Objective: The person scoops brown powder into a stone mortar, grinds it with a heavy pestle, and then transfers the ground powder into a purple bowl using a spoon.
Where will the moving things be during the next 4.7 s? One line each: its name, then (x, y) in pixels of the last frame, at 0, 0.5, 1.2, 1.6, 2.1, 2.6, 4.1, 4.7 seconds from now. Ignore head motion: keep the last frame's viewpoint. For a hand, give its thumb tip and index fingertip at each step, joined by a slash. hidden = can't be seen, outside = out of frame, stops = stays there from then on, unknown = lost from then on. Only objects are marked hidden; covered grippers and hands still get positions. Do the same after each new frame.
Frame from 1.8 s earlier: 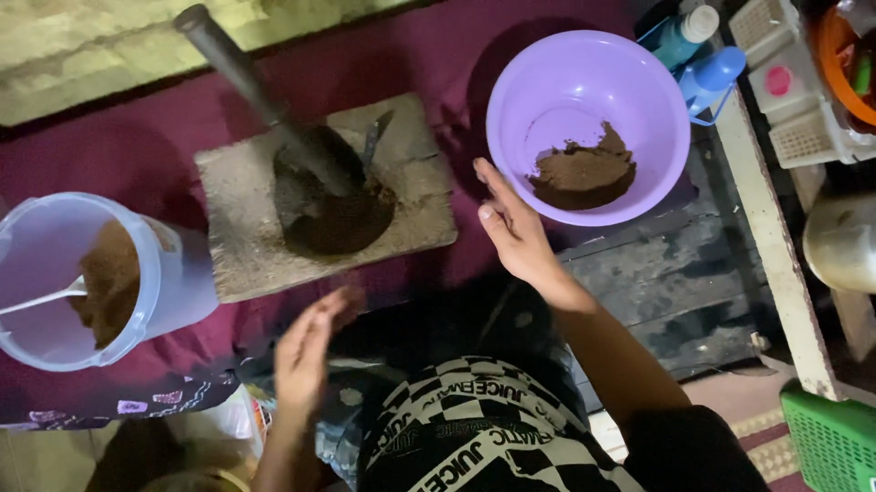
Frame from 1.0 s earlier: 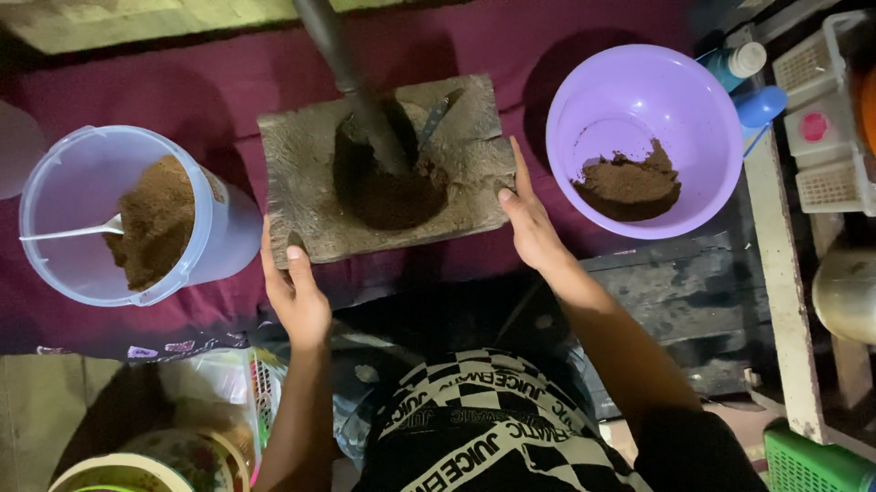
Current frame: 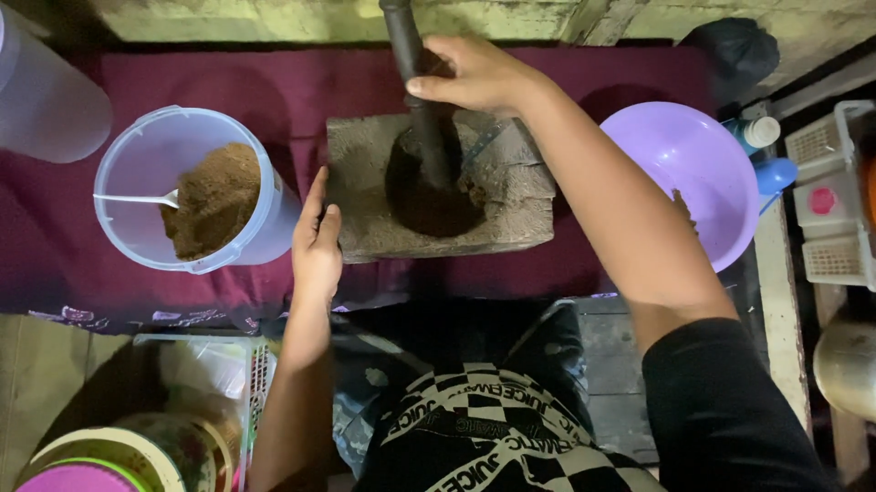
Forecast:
dark heavy pestle: (420, 93) (437, 109) (483, 184) (531, 162) (535, 200) (614, 171) (555, 181) (554, 185)
left hand: (334, 208)/(322, 171) (334, 207)/(324, 170) (365, 201)/(363, 178) (420, 183)/(432, 170) (499, 137)/(465, 143) (597, 90)/(582, 93) (548, 128)/(550, 130) (549, 128)/(552, 128)
right hand: (412, 86)/(413, 68) (427, 94)/(447, 89) (536, 173)/(555, 182) (592, 202)/(613, 187) (556, 258)/(551, 263) (596, 233)/(587, 240) (534, 232)/(542, 226) (531, 239)/(535, 226)

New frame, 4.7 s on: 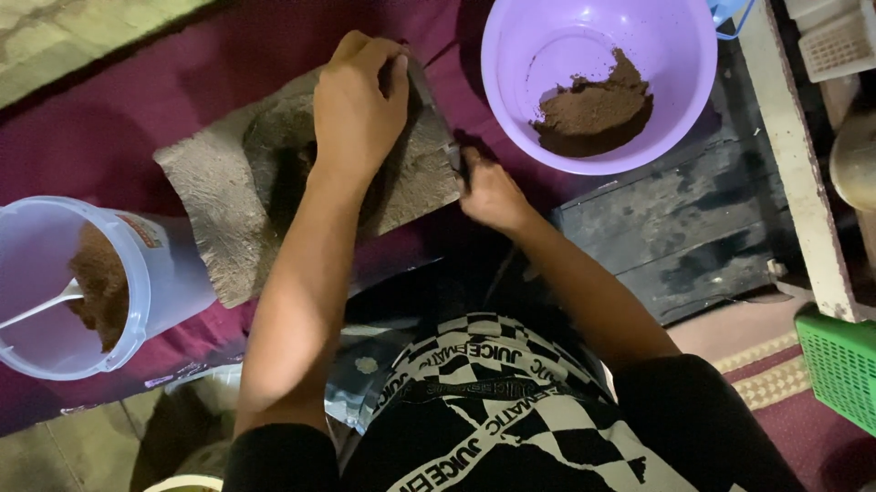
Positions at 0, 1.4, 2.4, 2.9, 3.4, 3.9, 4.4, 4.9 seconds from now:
dark heavy pestle: (438, 126) (497, 178) (497, 178) hidden hidden hidden hidden hidden
rectangular stone mortar: (304, 178) (304, 178) (304, 178) (304, 178) (304, 178) (299, 181) (298, 195) (299, 190)
purple plastic bowl: (598, 68) (598, 68) (540, 82) (534, 77) stops
metal spoon: (344, 113) (344, 113) (344, 113) (344, 113) (344, 113) (337, 157) (345, 229) (350, 185)
left hand: (398, 60)/(404, 56) (456, 32)/(438, 46) (436, 55)/(434, 47) (239, 39)/(238, 15) (219, 98)/(216, 122) (267, 114)/(222, 129) (270, 126)/(223, 139) (270, 126)/(222, 135)
right hand: (460, 178)/(461, 160) (719, 100)/(727, 78) (642, 105)/(633, 91) (591, 80)/(583, 53) (355, 117)/(334, 86) (378, 156)/(347, 139) (382, 212)/(367, 218) (387, 179)/(364, 188)

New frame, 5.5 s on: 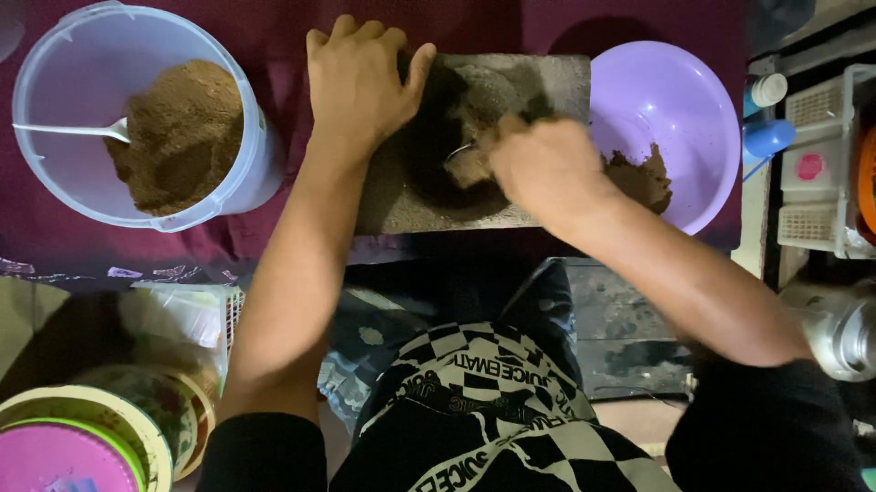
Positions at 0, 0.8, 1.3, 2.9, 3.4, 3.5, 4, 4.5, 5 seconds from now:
metal spoon: (465, 149) hidden hidden (475, 161) (470, 153) (500, 112) (502, 150) (505, 189) (498, 163)
right hand: (513, 154)/(501, 134) (518, 138)/(500, 113) (509, 157)/(519, 183) (512, 161)/(524, 174) (514, 153)/(497, 142) (528, 140)/(514, 122) (529, 137)/(538, 138) (555, 194)/(527, 185) (525, 171)/(516, 158)

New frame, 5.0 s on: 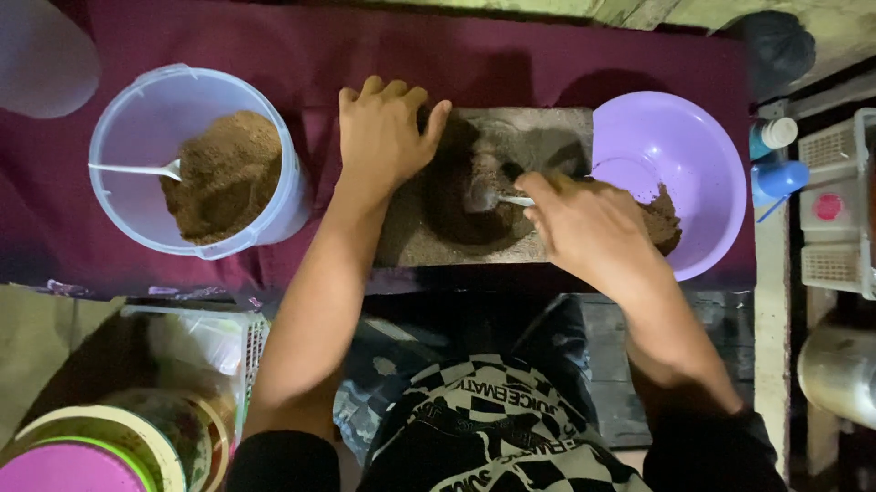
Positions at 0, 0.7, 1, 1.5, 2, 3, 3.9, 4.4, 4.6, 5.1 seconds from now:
metal spoon: (509, 200) (499, 154) (506, 159) (478, 202) (480, 228) (539, 197) (518, 221) (533, 193) (545, 168) (525, 145)
right hand: (533, 207)/(525, 195) (509, 181)/(498, 172) (509, 183)/(501, 179) (492, 212)/(481, 211) (496, 220)/(484, 226) (534, 197)/(519, 189) (544, 204)/(525, 209) (559, 179)/(536, 182) (565, 176)/(552, 164) (551, 164)/(550, 157)

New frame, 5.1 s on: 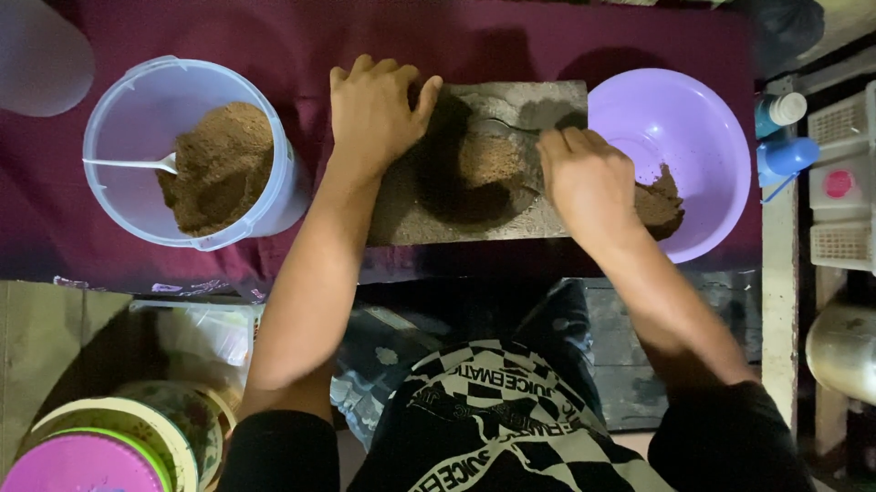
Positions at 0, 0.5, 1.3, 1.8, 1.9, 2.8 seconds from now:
metal spoon: (523, 130) (508, 158) (543, 125) (579, 105) (589, 110) (696, 214)
left hand: (438, 82)/(411, 95) (438, 80)/(410, 92) (402, 39)/(416, 26) (434, 115)/(499, 88) (449, 115)/(517, 86) (659, 159)/(670, 146)
right hand: (549, 148)/(549, 141) (545, 162)/(527, 163) (589, 110)/(562, 120) (630, 85)/(603, 97) (643, 91)/(615, 101) (726, 234)/(715, 225)

